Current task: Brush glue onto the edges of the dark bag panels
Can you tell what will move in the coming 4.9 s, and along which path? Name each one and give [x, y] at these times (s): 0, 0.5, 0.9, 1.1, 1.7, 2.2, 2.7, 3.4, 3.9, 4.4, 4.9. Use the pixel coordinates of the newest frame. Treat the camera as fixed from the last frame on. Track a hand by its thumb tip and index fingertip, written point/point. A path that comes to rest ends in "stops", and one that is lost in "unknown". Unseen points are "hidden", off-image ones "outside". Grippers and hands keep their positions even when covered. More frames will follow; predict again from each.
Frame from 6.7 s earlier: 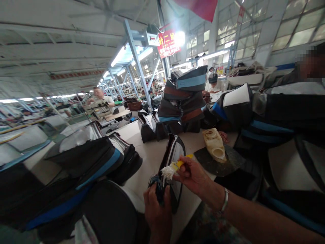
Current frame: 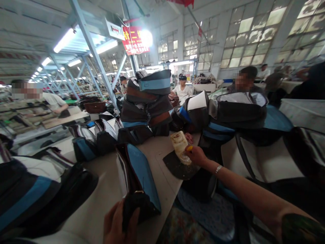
yellow-handled glue brush: [189, 149] [191, 161] [174, 148] [154, 163] [147, 157] [158, 152] [146, 161] [156, 178] [157, 164] [117, 200] [178, 140]
black bag with light blue and white panels: [137, 182] [137, 181] [142, 176] [142, 177] [142, 178] [144, 178] [145, 180] [133, 196] [131, 206] [127, 222] [118, 213]
left hand: [131, 216]/[128, 202] [137, 189]/[137, 183] [148, 177]/[149, 171] [150, 177]/[151, 172] [150, 177]/[152, 176] [157, 180]/[159, 180] [157, 185]/[160, 185] [147, 226]/[119, 220] [115, 201]/[108, 186] [106, 204]/[106, 189] [85, 198]/[87, 187]
right hand: [184, 152]/[186, 152] [188, 162]/[187, 163] [165, 154]/[167, 155] [146, 171]/[148, 170] [139, 166]/[145, 165] [155, 162]/[161, 161] [149, 165]/[156, 165] [157, 169]/[164, 176] [151, 165]/[152, 164] [106, 210]/[109, 207] [171, 139]/[172, 138]

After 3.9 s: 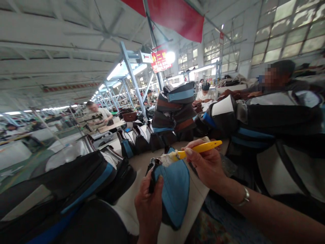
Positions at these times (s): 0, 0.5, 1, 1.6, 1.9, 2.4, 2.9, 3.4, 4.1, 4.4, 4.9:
yellow-handled glue brush: [192, 150] [171, 166] [207, 134] [201, 158] [195, 166] [188, 168] [181, 170] [191, 158] [177, 163] [182, 144] [167, 174]
black bag with light blue and white panels: [170, 184] [169, 193] [164, 185] [158, 188] [155, 190] [156, 190] [157, 188] [157, 189] [160, 188] [157, 184] [163, 195]
left hand: [160, 178]/[154, 168] [157, 177]/[153, 170] [146, 170]/[144, 165] [145, 180]/[146, 173] [169, 239]/[157, 199] [170, 189]/[172, 185] [167, 188]/[169, 187] [170, 192]/[172, 187] [177, 194]/[180, 190] [161, 191]/[164, 187] [158, 201]/[144, 187]
right hand: [188, 150]/[188, 151] [166, 169]/[167, 169] [202, 134]/[202, 133] [203, 154]/[206, 160] [198, 161]/[202, 169] [181, 171]/[182, 171] [177, 173]/[178, 172] [182, 162]/[185, 166] [170, 171]/[176, 173] [174, 148]/[178, 149] [169, 164]/[174, 175]

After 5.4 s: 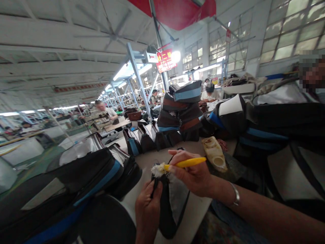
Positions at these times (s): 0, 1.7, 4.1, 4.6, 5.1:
yellow-handled glue brush: [179, 165] hidden hidden [219, 156] [205, 154]
black bag with light blue and white panels: [171, 193] [142, 121] [151, 127] stops
brown and black bag with royal blue stripe: hidden hidden [177, 178] [185, 181] [187, 181]
left hand: [161, 183]/[162, 178] [134, 122]/[127, 122] [164, 183]/[163, 183] [189, 184]/[188, 181] [192, 182]/[194, 180]

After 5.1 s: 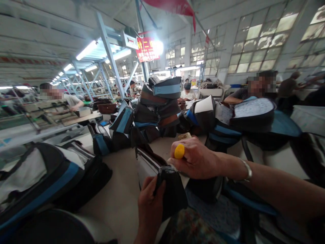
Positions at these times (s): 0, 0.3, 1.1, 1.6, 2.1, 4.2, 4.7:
yellow-handled glue brush: [178, 152] [162, 148] [166, 155] [156, 158] [172, 157] [195, 151] [199, 153]
brown and black bag with royal blue stripe: [159, 182] [160, 183] [157, 181] [155, 183] [148, 184] hidden hidden
left hand: [164, 182]/[167, 180] [164, 181]/[166, 185] [166, 186]/[169, 183] [162, 186]/[165, 183] [135, 205]/[134, 200] unknown
right hand: [171, 162]/[176, 163] [154, 156]/[159, 157] [163, 163]/[169, 164] [156, 162]/[161, 160] [170, 150]/[171, 152] [190, 152]/[192, 153] [195, 154]/[194, 155]

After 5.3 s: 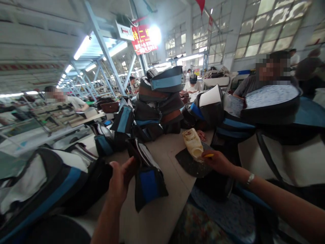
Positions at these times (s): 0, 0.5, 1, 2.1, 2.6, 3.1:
yellow-handled glue brush: [207, 156] [185, 161] [166, 174] [155, 175] [174, 155] [165, 178]
brown and black bag with royal blue stripe: [147, 174] [143, 182] [146, 190] [148, 187] [148, 194] [146, 192]
left hand: [115, 163]/[135, 160] [149, 198]/[150, 194] [151, 195]/[154, 192] [161, 196]/[165, 191] [126, 202]/[118, 201] [132, 214]/[131, 206]
right hand: [203, 159]/[202, 159] [179, 165]/[180, 165] [164, 180]/[166, 179] [153, 181]/[161, 181] [164, 156]/[167, 161] [161, 173]/[163, 174]

